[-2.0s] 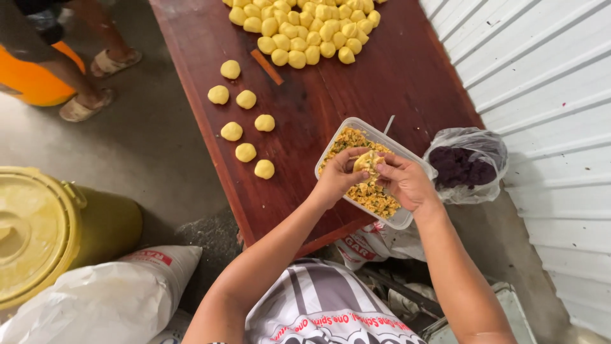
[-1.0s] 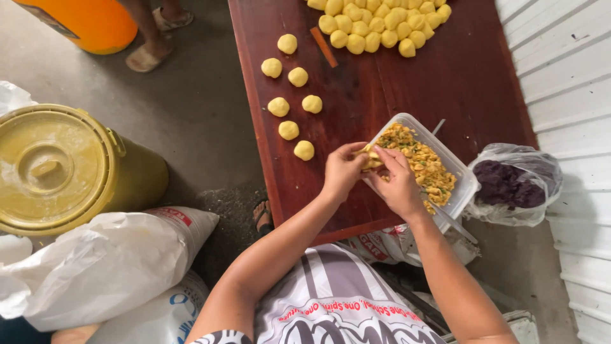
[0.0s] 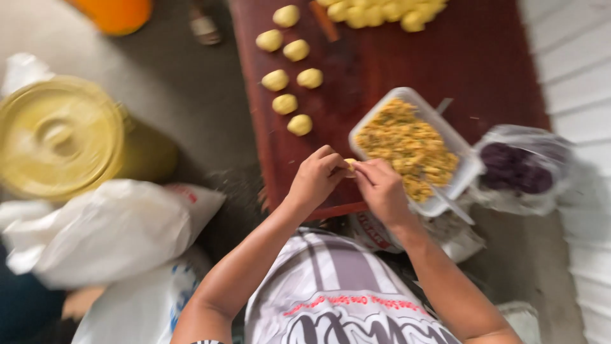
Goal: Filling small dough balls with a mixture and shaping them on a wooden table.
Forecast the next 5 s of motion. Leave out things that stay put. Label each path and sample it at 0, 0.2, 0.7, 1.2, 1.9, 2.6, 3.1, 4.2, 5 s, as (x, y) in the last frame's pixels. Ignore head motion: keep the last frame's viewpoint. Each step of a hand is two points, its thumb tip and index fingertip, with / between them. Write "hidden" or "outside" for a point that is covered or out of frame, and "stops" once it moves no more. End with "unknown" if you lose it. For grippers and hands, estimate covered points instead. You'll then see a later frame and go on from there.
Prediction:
yellow dough ball: (350, 166) (314, 179) (307, 174) (310, 175) (316, 140) (321, 105) stops
yellow dough ball: hidden hidden hidden hidden hidden (313, 23) (298, 176) hidden (309, 174)
left hand: (348, 173)/(345, 165) (305, 183)/(311, 166) (301, 180)/(303, 168) (310, 179)/(303, 165) (338, 102)/(337, 86) (320, 25)/(309, 3) (307, 187)/(300, 158) (346, 166)/(349, 153) (311, 168)/(318, 161)
right hand: (356, 174)/(355, 157) (315, 185)/(317, 160) (307, 180)/(306, 170) (337, 169)/(335, 156) (339, 164)/(337, 152) (335, 170)/(332, 158) (338, 166)/(335, 156) (349, 223)/(355, 216) (410, 145)/(429, 141)

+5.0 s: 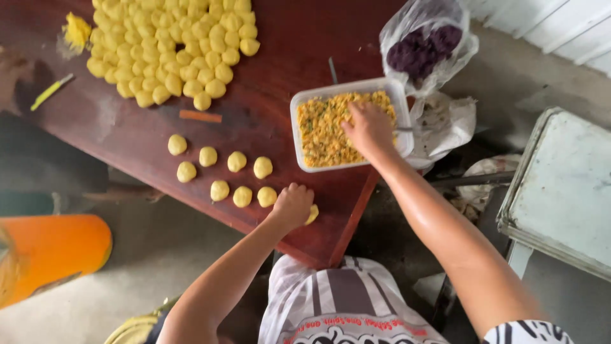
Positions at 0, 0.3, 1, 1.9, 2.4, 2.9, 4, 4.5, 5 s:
yellow dough ball: (310, 213) (317, 210) (331, 127) (337, 156) (324, 179) (317, 200) (314, 195) (258, 167) (204, 141)
left hand: (307, 209)/(306, 199) (316, 199)/(318, 188) (326, 133)/(322, 117) (334, 155)/(332, 141) (326, 193)/(316, 165) (310, 207)/(309, 195) (315, 204)/(309, 195) (218, 136)/(202, 126) (211, 105)/(205, 97)
right hand: (343, 122)/(350, 105) (356, 120)/(355, 123) (337, 134)/(330, 114) (341, 152)/(340, 149) (335, 183)/(329, 168) (320, 208)/(313, 187) (333, 192)/(322, 184) (323, 180)/(317, 174) (318, 183)/(312, 177)

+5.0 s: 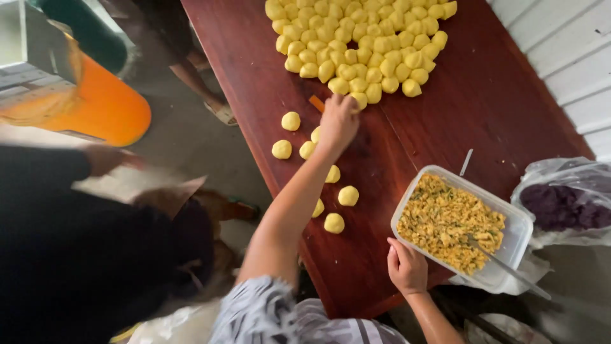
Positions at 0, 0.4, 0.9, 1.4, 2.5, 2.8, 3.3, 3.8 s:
yellow dough ball: (342, 101) (355, 273) (360, 282) hidden (440, 220) (453, 231) (451, 219) (450, 230)
left hand: (353, 114)/(355, 105) (352, 292)/(360, 271) (389, 247)/(379, 219) (373, 253)/(375, 234) (436, 218)/(434, 200) (445, 227)/(449, 210) (445, 214)/(447, 201) (462, 251)/(459, 232)
right hand: (391, 246)/(390, 237) (403, 251)/(399, 245) (451, 314)/(446, 305) (416, 227)/(409, 211) (451, 225)/(442, 211) (463, 226)/(462, 210) (470, 225)/(464, 209) (464, 227)/(454, 217)

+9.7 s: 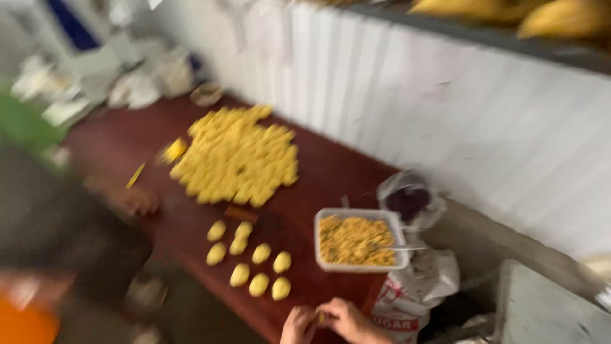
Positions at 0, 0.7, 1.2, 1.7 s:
yellow dough ball: (320, 316) (321, 304) (316, 297) (324, 299)
left hand: outside/(325, 342) (325, 309)/(318, 308) (318, 305)/(314, 302) (322, 307)/(318, 296)
right hand: (322, 325)/(321, 314) (325, 302)/(319, 299) (323, 296)/(315, 287) (324, 295)/(328, 292)

